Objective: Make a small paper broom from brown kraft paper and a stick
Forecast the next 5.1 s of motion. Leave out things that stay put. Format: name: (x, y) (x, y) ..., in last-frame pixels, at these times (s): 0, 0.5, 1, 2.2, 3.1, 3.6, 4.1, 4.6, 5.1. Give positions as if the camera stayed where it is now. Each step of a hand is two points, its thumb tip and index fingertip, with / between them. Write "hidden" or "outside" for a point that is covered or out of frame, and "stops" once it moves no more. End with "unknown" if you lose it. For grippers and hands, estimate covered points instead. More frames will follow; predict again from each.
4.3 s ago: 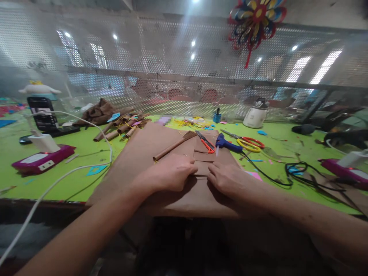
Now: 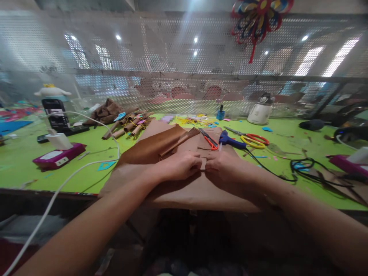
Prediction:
pleated brown paper strip: (203, 164) (207, 165) (204, 165) (198, 160) (200, 148) (200, 148) (203, 147) (204, 147) (208, 145)
left hand: (199, 170)/(199, 173) (199, 171)/(197, 173) (200, 168)/(200, 172) (199, 160)/(190, 172) (200, 151)/(200, 157) (200, 151)/(196, 158) (199, 152)/(196, 158) (200, 149)/(198, 160) (200, 152)/(198, 162)
right hand: (210, 170)/(209, 175) (217, 171)/(216, 174) (211, 171)/(211, 173) (208, 160)/(204, 164) (202, 145)/(207, 151) (202, 147)/(207, 152) (208, 143)/(210, 149) (216, 135)/(215, 141) (215, 149)/(206, 138)

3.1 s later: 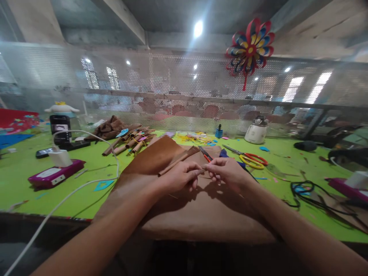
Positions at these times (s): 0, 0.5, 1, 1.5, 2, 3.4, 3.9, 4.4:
pleated brown paper strip: (203, 169) (203, 169) (206, 168) (207, 169) (211, 167) (204, 174) (204, 181) (204, 180)
left hand: (203, 172)/(202, 178) (202, 172)/(199, 179) (201, 173)/(199, 179) (203, 171)/(201, 181) (203, 174)/(201, 184) (209, 177)/(210, 184) (205, 171)/(212, 184) (209, 176)/(212, 182)
right hand: (205, 167)/(210, 172) (205, 168)/(210, 173) (211, 164)/(213, 170) (218, 157)/(217, 162) (219, 172)/(209, 160) (213, 164)/(209, 169) (212, 166)/(211, 171) (211, 167)/(211, 172)

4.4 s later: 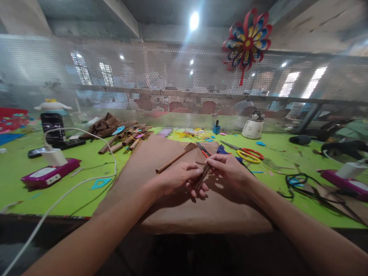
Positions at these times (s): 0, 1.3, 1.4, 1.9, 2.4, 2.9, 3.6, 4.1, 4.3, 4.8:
pleated brown paper strip: (202, 176) (200, 175) (201, 174) (203, 170) (201, 168) (200, 168) (202, 163) (201, 159) stops
left hand: (206, 171)/(209, 177) (206, 169)/(207, 176) (206, 172)/(206, 177) (208, 173)/(206, 176) (206, 171)/(205, 175) (205, 170)/(206, 175) (200, 167)/(198, 166) (195, 162)/(195, 159) stops
right hand: (209, 162)/(208, 167) (207, 163)/(207, 168) (207, 163)/(208, 168) (217, 150)/(209, 164) (208, 163)/(207, 170) (209, 163)/(206, 170) (211, 159)/(207, 160) (213, 162)/(209, 156) (212, 163)/(209, 157) (210, 164)/(207, 156)

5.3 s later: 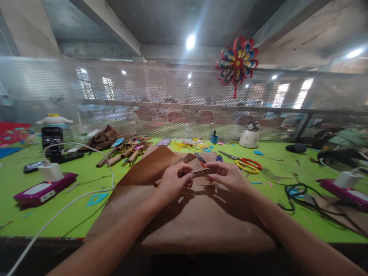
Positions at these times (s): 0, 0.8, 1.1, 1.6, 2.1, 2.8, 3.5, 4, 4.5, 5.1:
pleated brown paper strip: (201, 172) (201, 174) (179, 167) (177, 170) (175, 170) (182, 173) (180, 169) hidden hidden hidden
small brown kraft paper square: hidden hidden (186, 179) (186, 179) (183, 181) (204, 158) (201, 172) (200, 183) (198, 194) (203, 202)
left hand: (195, 176)/(193, 173) (196, 181)/(197, 177) (180, 168)/(181, 171) (181, 172)/(176, 177) (175, 168)/(173, 173) (179, 173)/(175, 177) (177, 165)/(176, 167) (194, 170)/(194, 171) (202, 187)/(204, 171) (202, 183)/(196, 190)
right hand: (208, 178)/(205, 168) (208, 178)/(204, 170) (213, 168)/(210, 165) (242, 148)/(238, 149) (187, 177)/(190, 176) (217, 160)/(218, 162) (212, 171)/(215, 173) (210, 178)/(207, 174) (208, 187)/(205, 185) (203, 190)/(208, 193)

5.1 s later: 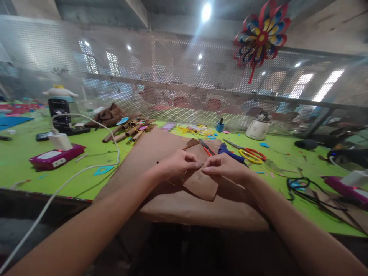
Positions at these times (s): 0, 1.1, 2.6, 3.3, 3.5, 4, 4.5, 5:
small brown kraft paper square: (202, 182) (194, 182) (197, 186) (202, 183) (203, 183) (202, 184) (206, 183) (206, 177)
right hand: (203, 172)/(208, 175) (207, 176)/(205, 179) (211, 175)/(203, 176) (207, 173)/(204, 168) (206, 169)/(207, 173) (208, 172)/(206, 169) (210, 171)/(209, 170) (211, 168)/(212, 166)

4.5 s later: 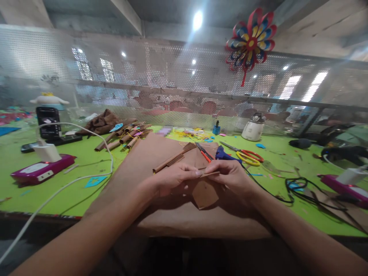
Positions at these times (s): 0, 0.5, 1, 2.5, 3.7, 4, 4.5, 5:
left hand: (205, 173)/(201, 185) (204, 175)/(206, 177) (203, 173)/(205, 172) (205, 173)/(201, 183) (201, 174)/(197, 178) (203, 174)/(202, 179) (203, 174)/(199, 179) (202, 173)/(195, 177)
right hand: (208, 177)/(207, 176) (209, 174)/(210, 171) (214, 173)/(214, 171) (208, 176)/(209, 175) (209, 174)/(207, 171) (204, 172)/(205, 174) (208, 168)/(209, 173) (213, 158)/(214, 169)

